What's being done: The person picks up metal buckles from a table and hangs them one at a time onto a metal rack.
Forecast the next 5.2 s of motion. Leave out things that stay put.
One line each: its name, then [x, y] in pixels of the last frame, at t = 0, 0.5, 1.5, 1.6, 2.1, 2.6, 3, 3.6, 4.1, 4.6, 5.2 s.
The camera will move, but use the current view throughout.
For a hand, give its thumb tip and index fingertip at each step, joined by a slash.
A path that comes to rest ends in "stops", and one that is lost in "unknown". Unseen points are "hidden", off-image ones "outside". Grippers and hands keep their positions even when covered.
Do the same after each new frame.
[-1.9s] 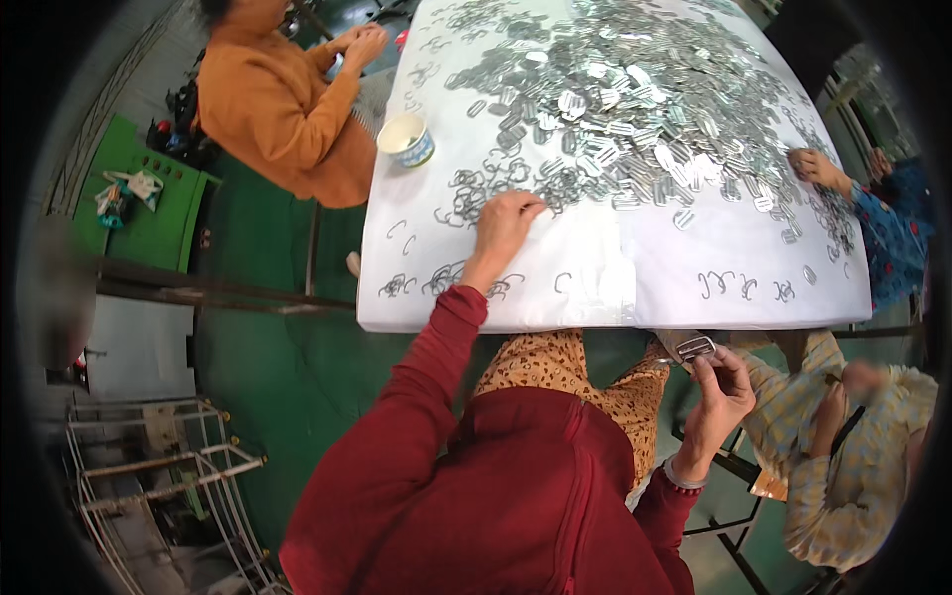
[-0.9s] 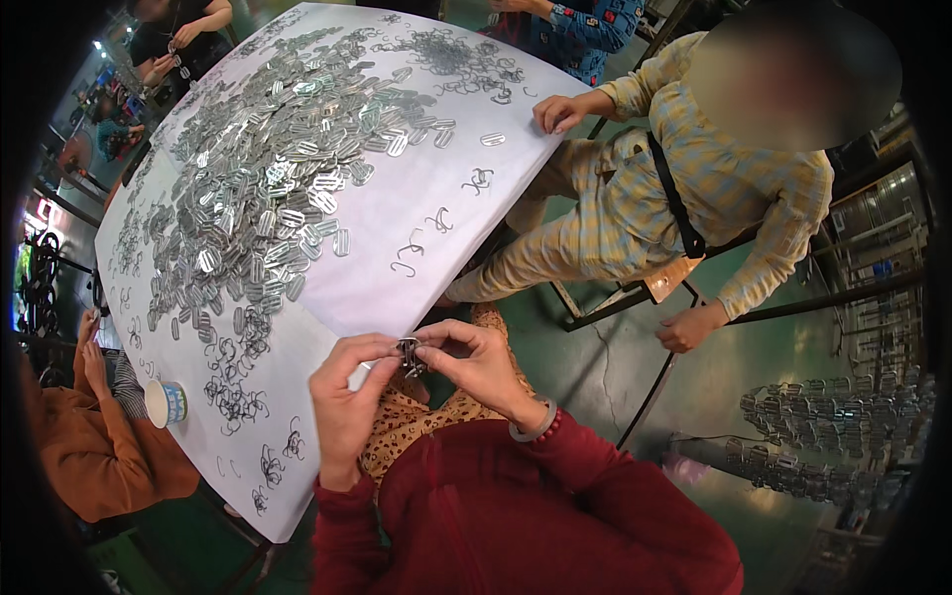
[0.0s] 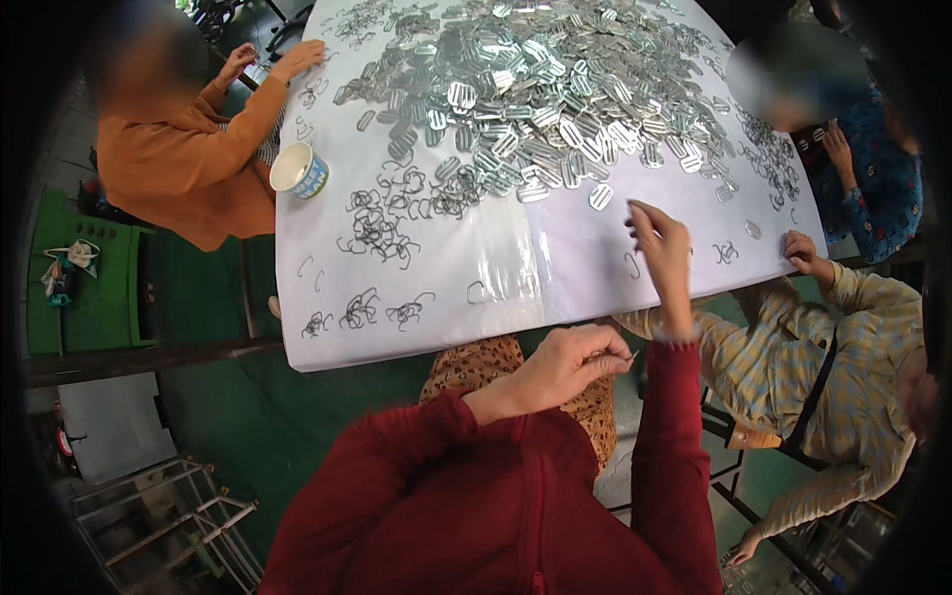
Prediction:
chain of metal buckles and hooks: [625, 360] [615, 345] [627, 344] [628, 347] [617, 364] [624, 342] [619, 332] [593, 345] [637, 328] [611, 341] [616, 351]
silver slotted buckle: [599, 196] [625, 237] [646, 334] [646, 339] [630, 360] [633, 342] hidden hidden hidden hidden hidden
silver slotted buckle: hidden hidden hidden hidden hidden hidden hidden [607, 183] [651, 315] [640, 333] [646, 344]
left hand: [623, 366]/[623, 356] [618, 353]/[619, 342] [427, 202]/[424, 202] [425, 193]/[423, 192] [452, 197]/[453, 197] [615, 348]/[617, 339] [604, 337]/[607, 328] [595, 350]/[596, 338] [625, 336]/[625, 324] [461, 213]/[459, 207] [450, 190]/[450, 186]
right hand: [636, 210]/[631, 206] [633, 236]/[639, 216] [656, 343]/[666, 326] [656, 347]/[667, 330] [641, 365]/[651, 349] [631, 351]/[638, 334] [645, 320]/[653, 289] [611, 193]/[608, 176] [658, 325]/[668, 303] [648, 343]/[660, 323] [653, 355]/[666, 336]

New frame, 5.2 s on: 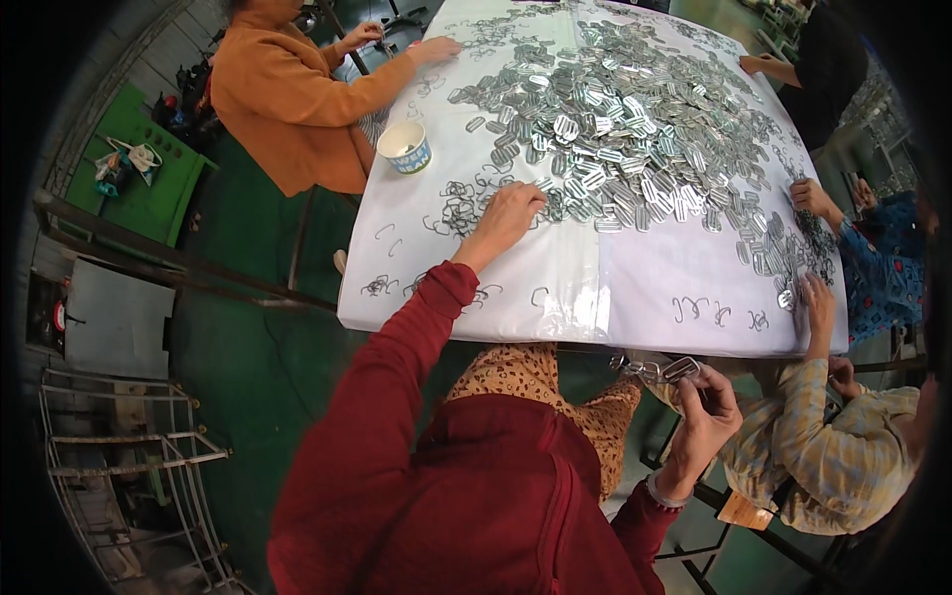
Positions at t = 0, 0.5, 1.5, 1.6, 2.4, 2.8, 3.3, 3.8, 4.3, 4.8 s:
chain of metal buckles and hooks: [653, 370] [653, 390] [651, 381] [651, 379] [649, 379] [676, 372] [664, 368] [654, 372] [667, 355] [652, 354]
silver slotted buckle: hidden hidden hidden hidden hidden hidden hidden [652, 237] [686, 352] [675, 348]
left hand: [538, 204]/[539, 201] [543, 217]/[536, 203] [528, 186]/[524, 167] [530, 189]/[531, 170] [667, 346]/[671, 337] [672, 370]/[673, 360] [658, 372]/[662, 369] [649, 374]/[654, 367] [669, 362]/[665, 341] [653, 368]/[646, 341]
right hand: [685, 380]/[699, 365] [685, 393]/[697, 379] [683, 393]/[697, 376] [684, 393]/[697, 377] [673, 386]/[684, 371] [672, 383]/[682, 368] [667, 248]/[662, 246] [650, 238]/[654, 235] [688, 368]/[701, 344] [679, 361]/[691, 342]

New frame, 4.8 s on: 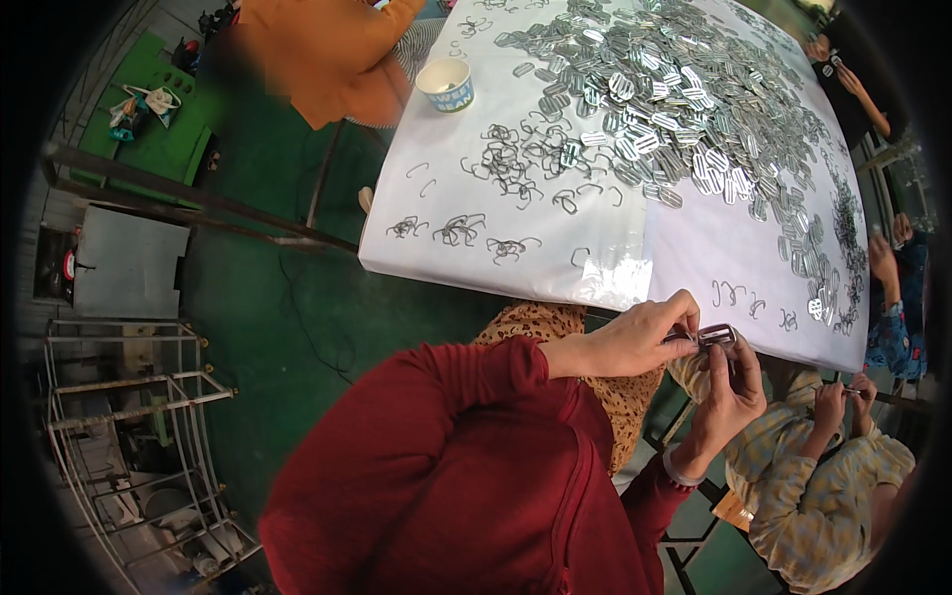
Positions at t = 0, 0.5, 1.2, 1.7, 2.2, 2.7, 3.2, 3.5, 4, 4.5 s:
chain of metal buckles and hooks: [692, 336] [688, 352] [680, 359] [681, 346] [675, 354] [638, 355] [665, 335] [650, 335] [631, 347] [632, 345]
silver slotted buckle: [716, 335] [708, 349] [691, 351] [687, 342] hidden hidden hidden hidden hidden hidden
silver slotted buckle: [669, 196] [669, 196] [669, 196] [669, 196] [669, 196] [681, 233] [673, 328] [670, 328] [653, 340] [655, 334]
left hand: [691, 351]/[688, 322] [526, 169]/[520, 166] [632, 262]/[634, 260] [676, 348]/[678, 336] [657, 353]/[666, 346] [635, 342]/[641, 337] [656, 341]/[653, 322] [647, 349]/[641, 323] [520, 180]/[519, 179] [602, 207]/[606, 202]
right hand: [717, 349]/[732, 331] [709, 360]/[723, 346] [700, 360]/[704, 344] [683, 357]/[692, 341] [694, 233]/[700, 207] [689, 240]/[691, 221] [680, 338]/[694, 317] [679, 340]/[692, 321] [667, 351]/[680, 332] [664, 343]/[673, 326]

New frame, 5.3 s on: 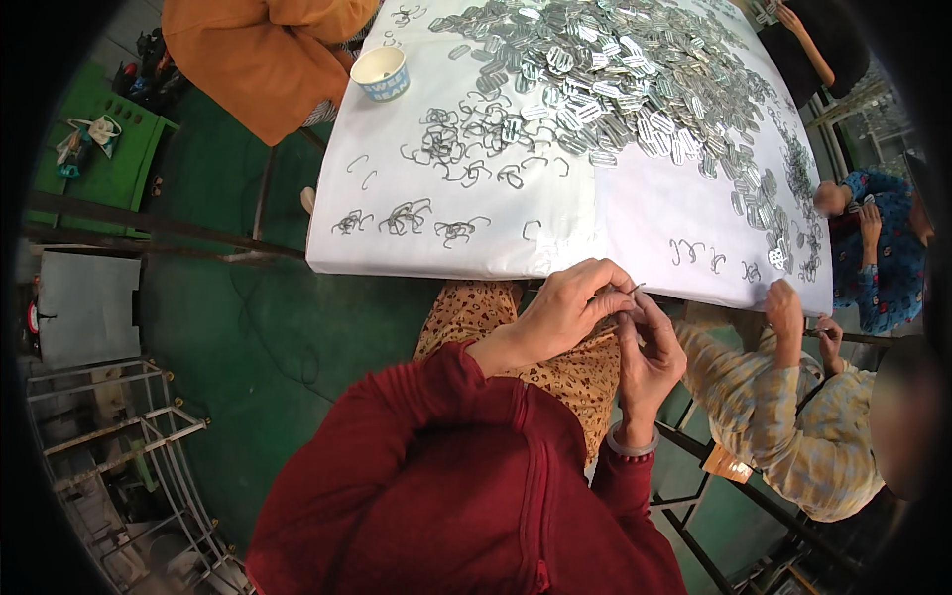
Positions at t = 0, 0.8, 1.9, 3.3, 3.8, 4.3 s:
chain of metal buckles and hooks: [629, 299] [599, 324] [597, 316] [623, 306] [605, 319] [635, 303]
silver slotted buckle: hidden [615, 198] [630, 302] hidden hidden hidden
left hand: [627, 303]/[621, 288] [614, 334]/[608, 320] [464, 177]/[473, 174] [617, 309]/[619, 302] [599, 324]/[598, 316] [628, 315]/[620, 297]
right hand: [626, 318]/[640, 292] [617, 195]/[620, 183] [640, 312]/[647, 304] [664, 244]/[673, 217] [592, 151]/[583, 128] [650, 309]/[659, 291]

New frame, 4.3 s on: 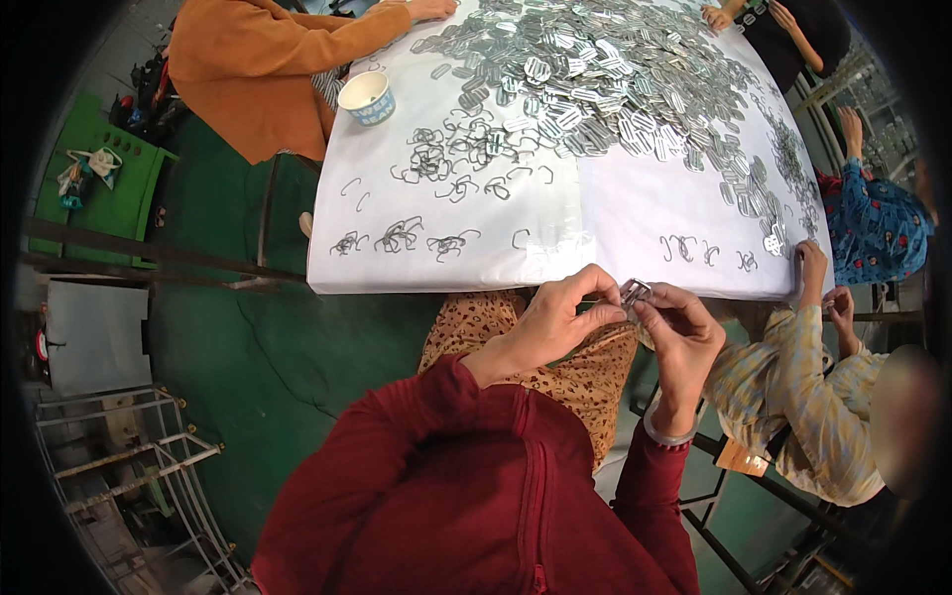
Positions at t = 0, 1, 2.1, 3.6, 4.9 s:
chain of metal buckles and hooks: [626, 302] [604, 314] [646, 295] [643, 301] [634, 310]
left hand: [620, 315]/[611, 298] [560, 169]/[559, 166] [639, 296]/[641, 284] [635, 320]/[631, 307] [652, 265]/[654, 253]
right hand: [641, 308]/[650, 288] [656, 293]/[662, 280] [652, 299]/[659, 289] [659, 303]/[668, 284] [671, 301]/[683, 278]

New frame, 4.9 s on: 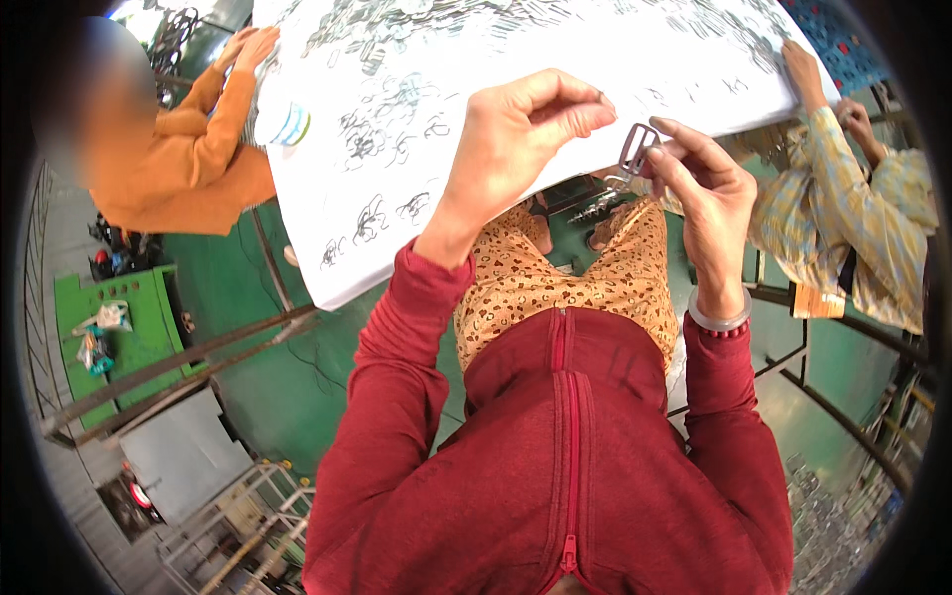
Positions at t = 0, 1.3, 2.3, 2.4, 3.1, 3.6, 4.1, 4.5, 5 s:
silver slotted buckle: hidden hidden hidden hidden hidden hidden hidden [552, 31] [558, 61]
left hand: [605, 122]/[603, 108] [730, 224]/[734, 228] [647, 171]/[656, 166] [645, 170]/[653, 164] [648, 169]/[655, 163] [640, 188]/[653, 180] [527, 311]/[539, 299] [496, 193]/[502, 185] [427, 56]/[426, 52]

